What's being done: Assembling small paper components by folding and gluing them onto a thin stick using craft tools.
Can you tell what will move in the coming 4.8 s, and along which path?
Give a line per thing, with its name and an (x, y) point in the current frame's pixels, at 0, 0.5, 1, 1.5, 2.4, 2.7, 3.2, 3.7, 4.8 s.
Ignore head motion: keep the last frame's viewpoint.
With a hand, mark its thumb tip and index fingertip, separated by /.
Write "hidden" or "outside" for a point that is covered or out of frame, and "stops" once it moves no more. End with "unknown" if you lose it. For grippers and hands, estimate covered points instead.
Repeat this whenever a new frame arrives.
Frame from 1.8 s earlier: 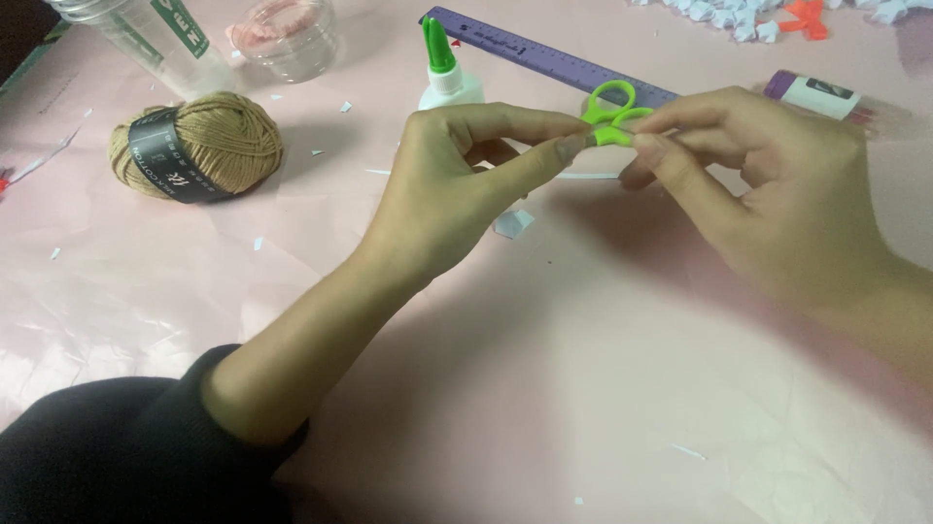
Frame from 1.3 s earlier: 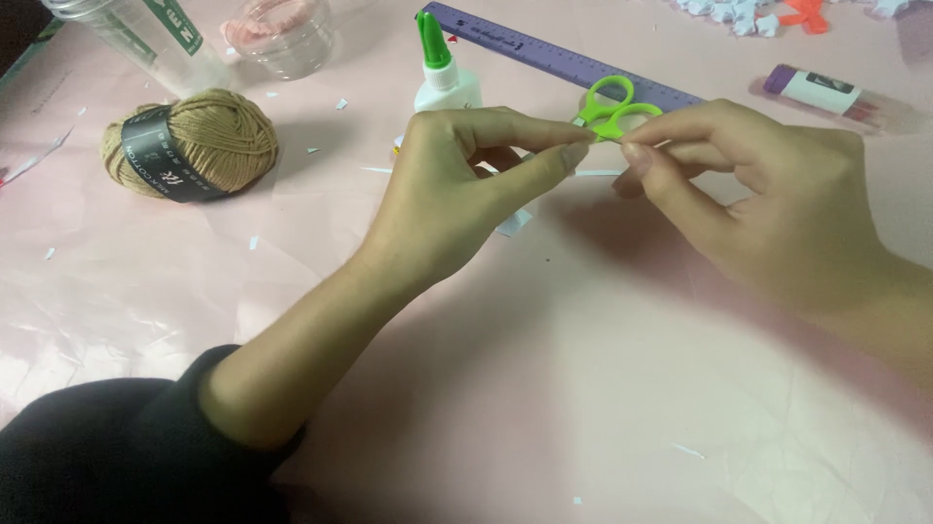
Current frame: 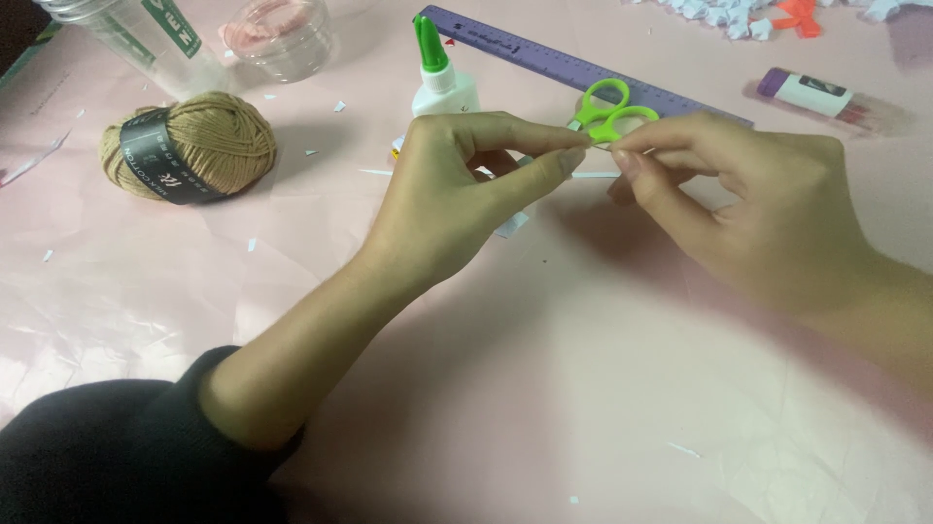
left hand: (574, 153)/(589, 149) (574, 151)/(589, 151) (574, 154)/(588, 153) (574, 151)/(589, 151) (570, 136)/(576, 157) (573, 141)/(578, 171) (576, 145)/(582, 181) stops
right hand: (636, 157)/(630, 146) (638, 158)/(629, 149) (630, 161)/(623, 154) (630, 165)/(618, 161) (633, 168)/(630, 158) stops

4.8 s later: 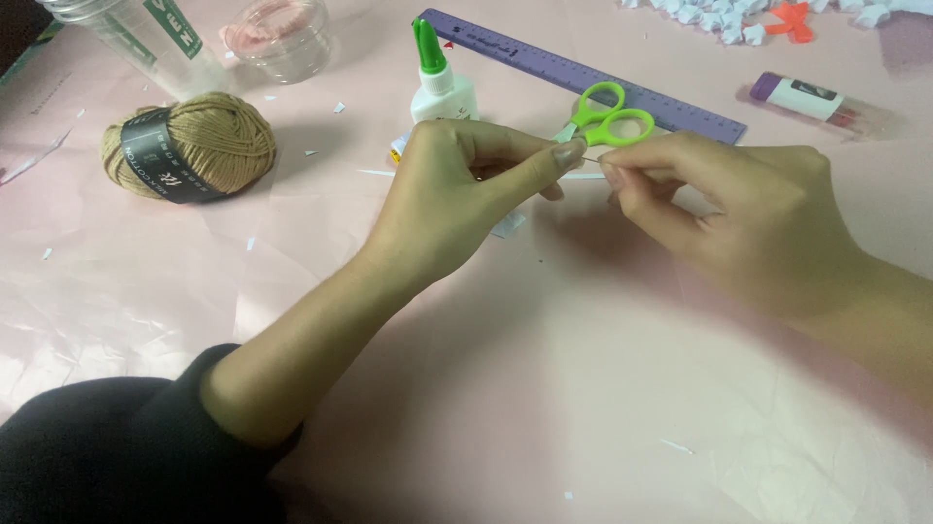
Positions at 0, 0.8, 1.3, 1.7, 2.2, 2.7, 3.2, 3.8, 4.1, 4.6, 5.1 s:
left hand: (576, 148)/(581, 181) (574, 146)/(578, 175) (576, 148)/(577, 183) (573, 148)/(575, 188) (569, 142)/(565, 191) (570, 142)/(571, 189) (572, 144)/(570, 192) (571, 146)/(576, 178) stops
right hand: (636, 169)/(625, 164) (632, 174)/(625, 169) (632, 173)/(622, 175) (637, 166)/(623, 181) (637, 164)/(625, 168) (632, 172)/(622, 179) (626, 176)/(619, 180) stops

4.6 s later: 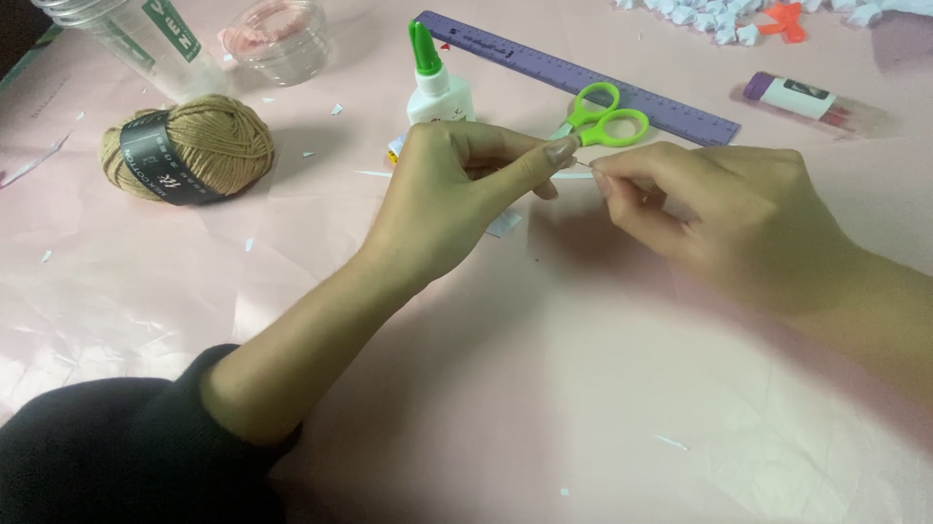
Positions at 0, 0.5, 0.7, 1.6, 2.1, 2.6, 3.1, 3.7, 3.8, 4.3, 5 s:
left hand: (567, 143)/(576, 172) (567, 145)/(576, 174) (568, 144)/(576, 173) (561, 137)/(568, 172) (558, 131)/(564, 145) (562, 157)/(557, 103) (561, 154)/(559, 105) (562, 163)/(568, 112) (564, 164)/(566, 114) stops

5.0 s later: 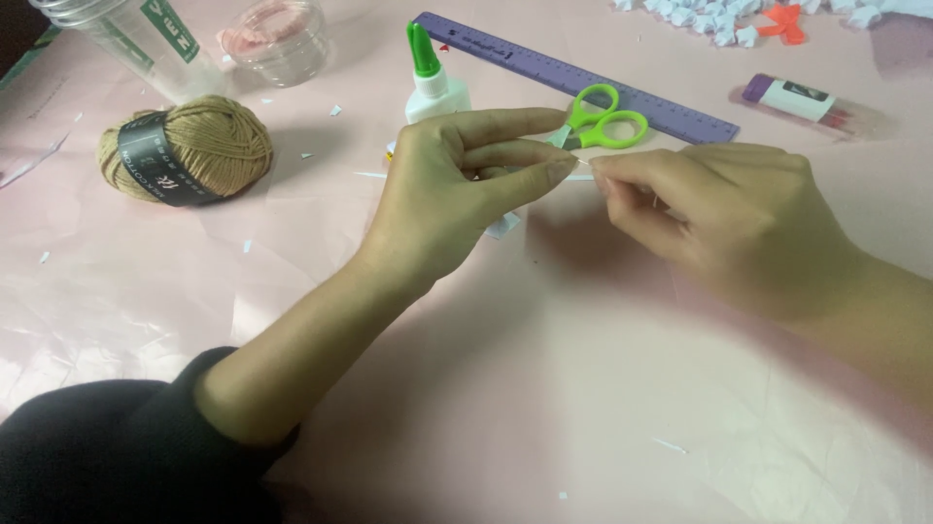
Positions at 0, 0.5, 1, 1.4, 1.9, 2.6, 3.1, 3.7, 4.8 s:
left hand: (563, 169)/(561, 120) (563, 168)/(561, 119) (560, 158)/(561, 114) (531, 120)/(546, 94) (536, 128)/(549, 99) (543, 134)/(559, 108) stops
right hand: (627, 167)/(615, 172) (626, 172)/(614, 179) (623, 177)/(614, 175) (624, 156)/(619, 152) (625, 161)/(611, 160) (627, 161)/(611, 166) stops

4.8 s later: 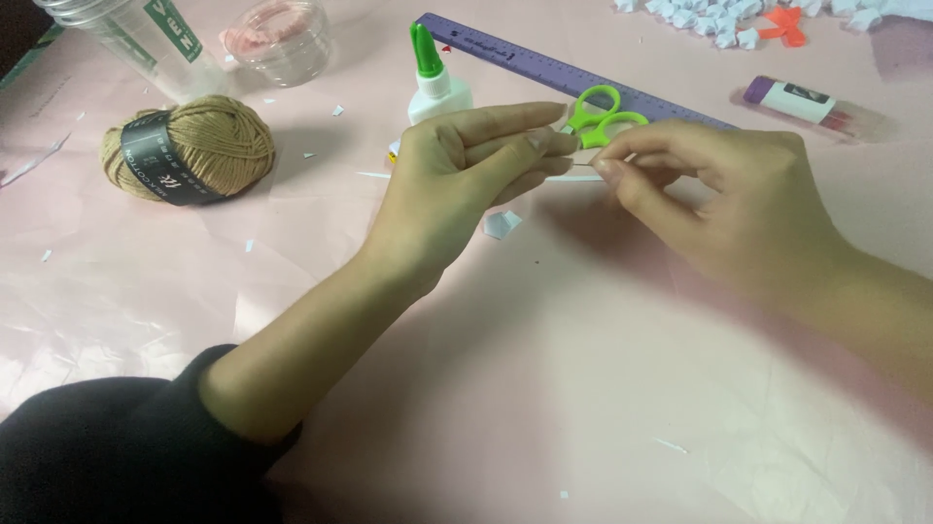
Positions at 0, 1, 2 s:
left hand: (543, 134)/(563, 111) (554, 137)/(560, 92) (551, 190)/(558, 74)
right hand: (614, 172)/(609, 169) (621, 159)/(617, 152) (610, 179)/(596, 174)

